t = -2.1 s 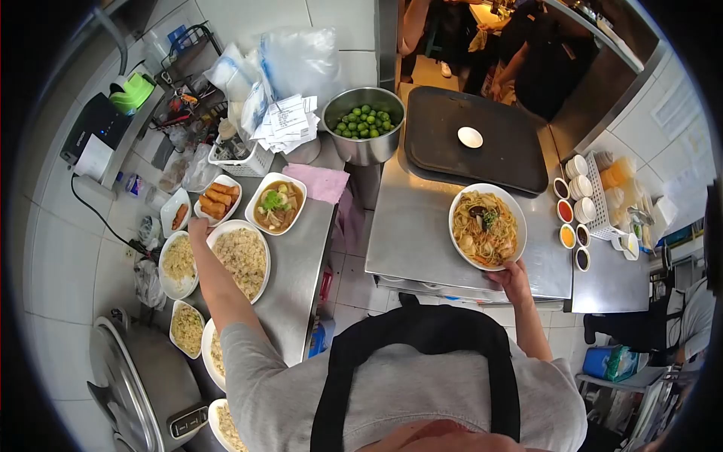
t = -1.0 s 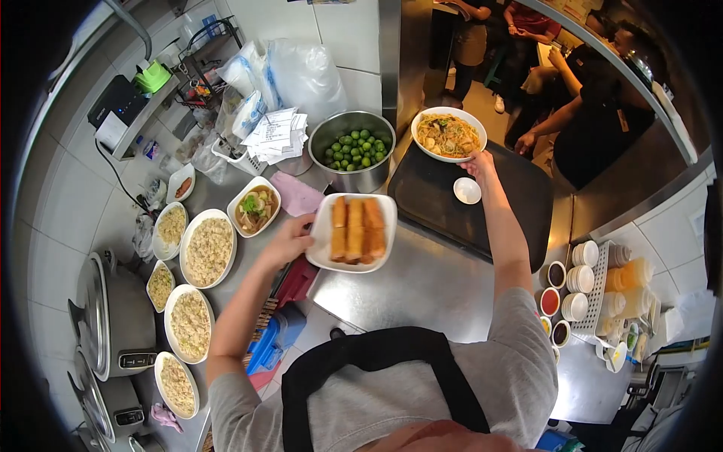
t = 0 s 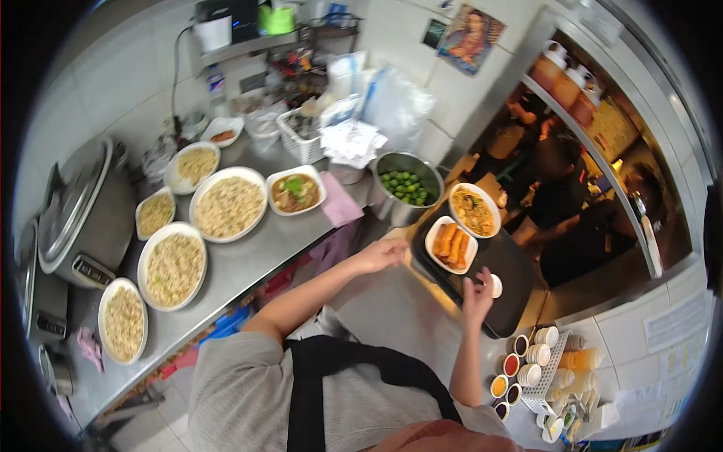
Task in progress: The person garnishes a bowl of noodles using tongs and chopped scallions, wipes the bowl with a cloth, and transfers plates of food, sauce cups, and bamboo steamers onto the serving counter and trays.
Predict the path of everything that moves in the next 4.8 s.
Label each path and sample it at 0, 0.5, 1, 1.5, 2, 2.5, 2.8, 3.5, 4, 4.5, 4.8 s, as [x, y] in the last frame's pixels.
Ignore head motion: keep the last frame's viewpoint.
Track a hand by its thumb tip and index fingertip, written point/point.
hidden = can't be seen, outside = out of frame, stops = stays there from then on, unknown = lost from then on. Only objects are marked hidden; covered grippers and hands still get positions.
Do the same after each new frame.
large white bowl of fried rice: [228, 205] [228, 205] [227, 204] [266, 205] [476, 298] [501, 292] stops
small white sauce dish: [495, 286] [495, 286] [495, 286] [495, 286] [508, 287] [523, 275] stops
white paper order ticket: hidden hidden hidden hidden hidden hidden hidden outside [372, 250] [376, 283] [375, 282]
left hand: [400, 256]/[404, 245] [231, 318]/[237, 309] [228, 233]/[216, 232] [247, 245]/[237, 227] [442, 300]/[443, 284] [484, 296]/[478, 280] [478, 298]/[470, 291] [326, 273]/[334, 262] [362, 252]/[360, 237] [363, 293]/[374, 268] [365, 292]/[370, 260]
right hand: [467, 281]/[484, 269] [320, 206]/[328, 198] [336, 221]/[338, 209] [373, 320]/[375, 308] [494, 301]/[498, 291] [522, 293]/[523, 288] [534, 275]/[536, 267] [552, 6]/[562, 2] [396, 266]/[391, 254] [387, 298]/[393, 285] [387, 296]/[386, 285]

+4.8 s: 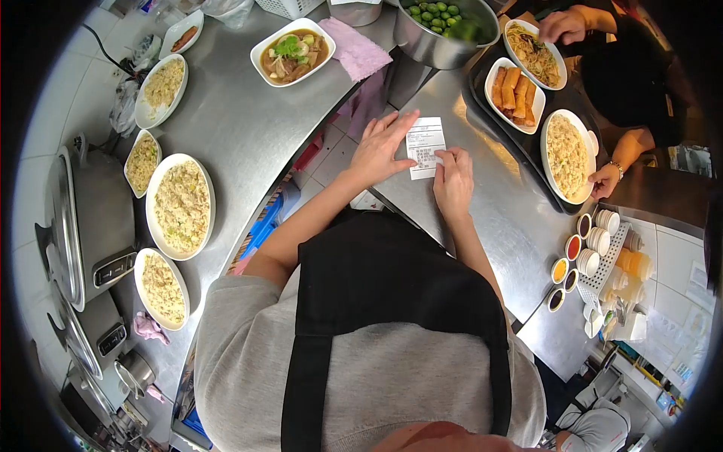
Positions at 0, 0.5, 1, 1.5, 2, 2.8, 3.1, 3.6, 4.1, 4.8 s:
left hand: [415, 162]/[415, 119] [409, 163]/[415, 131] [411, 169]/[415, 131] [410, 168]/[414, 131] [412, 176]/[414, 129] [411, 177]/[414, 129] [410, 178]/[414, 129] [401, 156]/[398, 118] [318, 129]/[314, 116] [319, 131]/[315, 118]
right hand: [442, 164]/[441, 151] [423, 172]/[414, 157] [429, 181]/[421, 159] [432, 178]/[427, 159] [427, 194]/[421, 173] [425, 196]/[416, 174] [439, 191]/[433, 172] [430, 150]/[444, 116] unknown

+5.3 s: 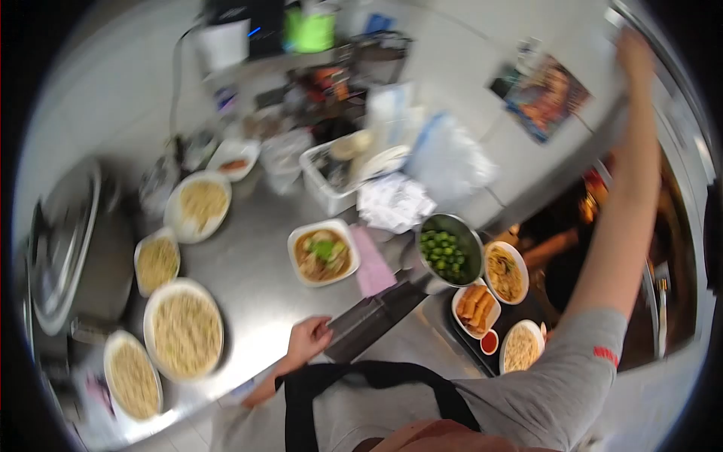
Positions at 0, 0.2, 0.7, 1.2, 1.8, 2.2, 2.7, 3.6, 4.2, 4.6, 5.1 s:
large white bowl of fried rice with green bits: [184, 330] [184, 330] [184, 330] [184, 330] [184, 330] [184, 330] [184, 331] [246, 284] stops
white bowl of fried rice: [133, 376] [133, 376] [133, 376] [133, 376] [133, 376] [133, 376] [133, 377] [181, 344] stops
left hand: [330, 332]/[328, 319] [328, 334]/[326, 320] [327, 335]/[323, 321] [327, 331]/[327, 320] [327, 333]/[325, 321] [269, 356]/[261, 338] [146, 410]/[142, 408] [197, 388]/[191, 381] [406, 415]/[414, 402] [437, 412]/[432, 407] [397, 351]/[398, 347]

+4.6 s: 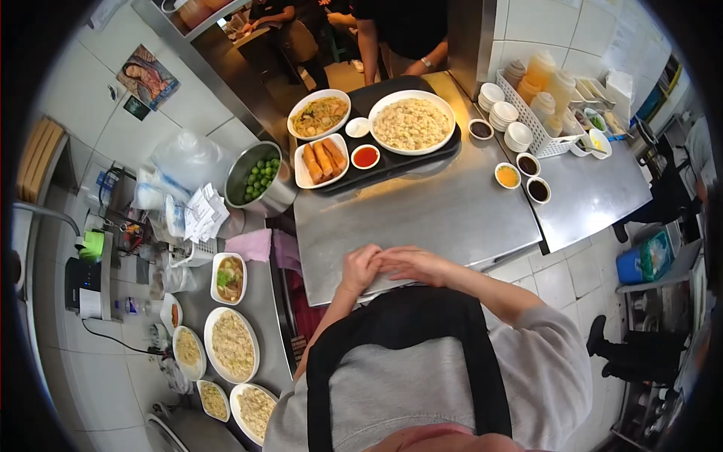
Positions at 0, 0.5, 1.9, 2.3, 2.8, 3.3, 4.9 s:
left hand: [379, 252]/[377, 253] [306, 260]/[308, 255] [329, 260]/[311, 262] [326, 262]/[317, 264] stops
right hand: [390, 251]/[380, 258] [599, 219]/[610, 221] [590, 206]/[609, 221] stops

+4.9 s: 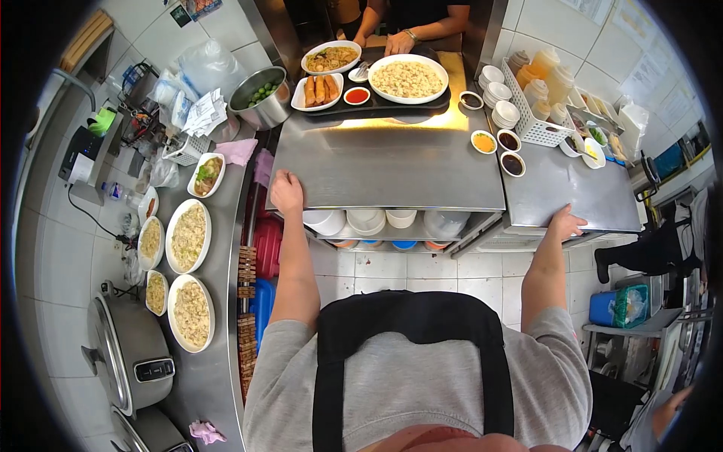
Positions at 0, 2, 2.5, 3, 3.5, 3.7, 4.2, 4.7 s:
small cup of yellow sauce: [483, 142] [483, 142] [483, 142] [483, 142] [485, 144] [485, 146] [479, 125] [476, 120]
left hand: [290, 174]/[286, 174] [286, 359]/[282, 357] [322, 299]/[320, 295] [342, 245]/[345, 246] [484, 153]/[485, 119] [485, 154]/[491, 118] [482, 135]/[480, 100] [480, 133]/[471, 98]
right hand: [569, 203]/[586, 224] [575, 206]/[588, 228] [572, 202]/[593, 226] [565, 208]/[587, 220] [504, 176]/[532, 150] stops

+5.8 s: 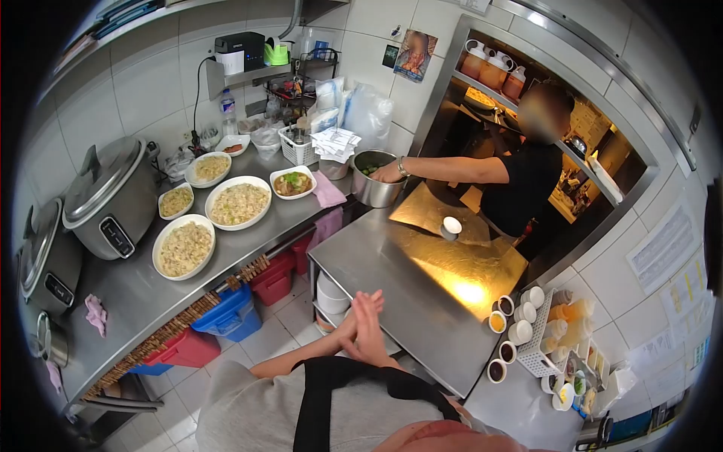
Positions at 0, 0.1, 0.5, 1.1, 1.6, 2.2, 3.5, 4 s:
small cup of dark sauce: [496, 371] [496, 371] [496, 371] [496, 369] [497, 369] [489, 346] [486, 338] hidden
left hand: [372, 306]/[381, 301] [362, 309]/[378, 309] [337, 319]/[356, 328] [296, 302]/[311, 310] [327, 305]/[341, 312] [337, 314]/[348, 320] [268, 348]/[264, 346] [227, 377]/[226, 379]
right hand: [344, 333]/[359, 300] [327, 337]/[338, 304] [452, 356]/[483, 356] [483, 368]/[515, 375] [486, 368]/[518, 373] [477, 346]/[510, 348] [426, 347]/[446, 337] [425, 339]/[445, 332]

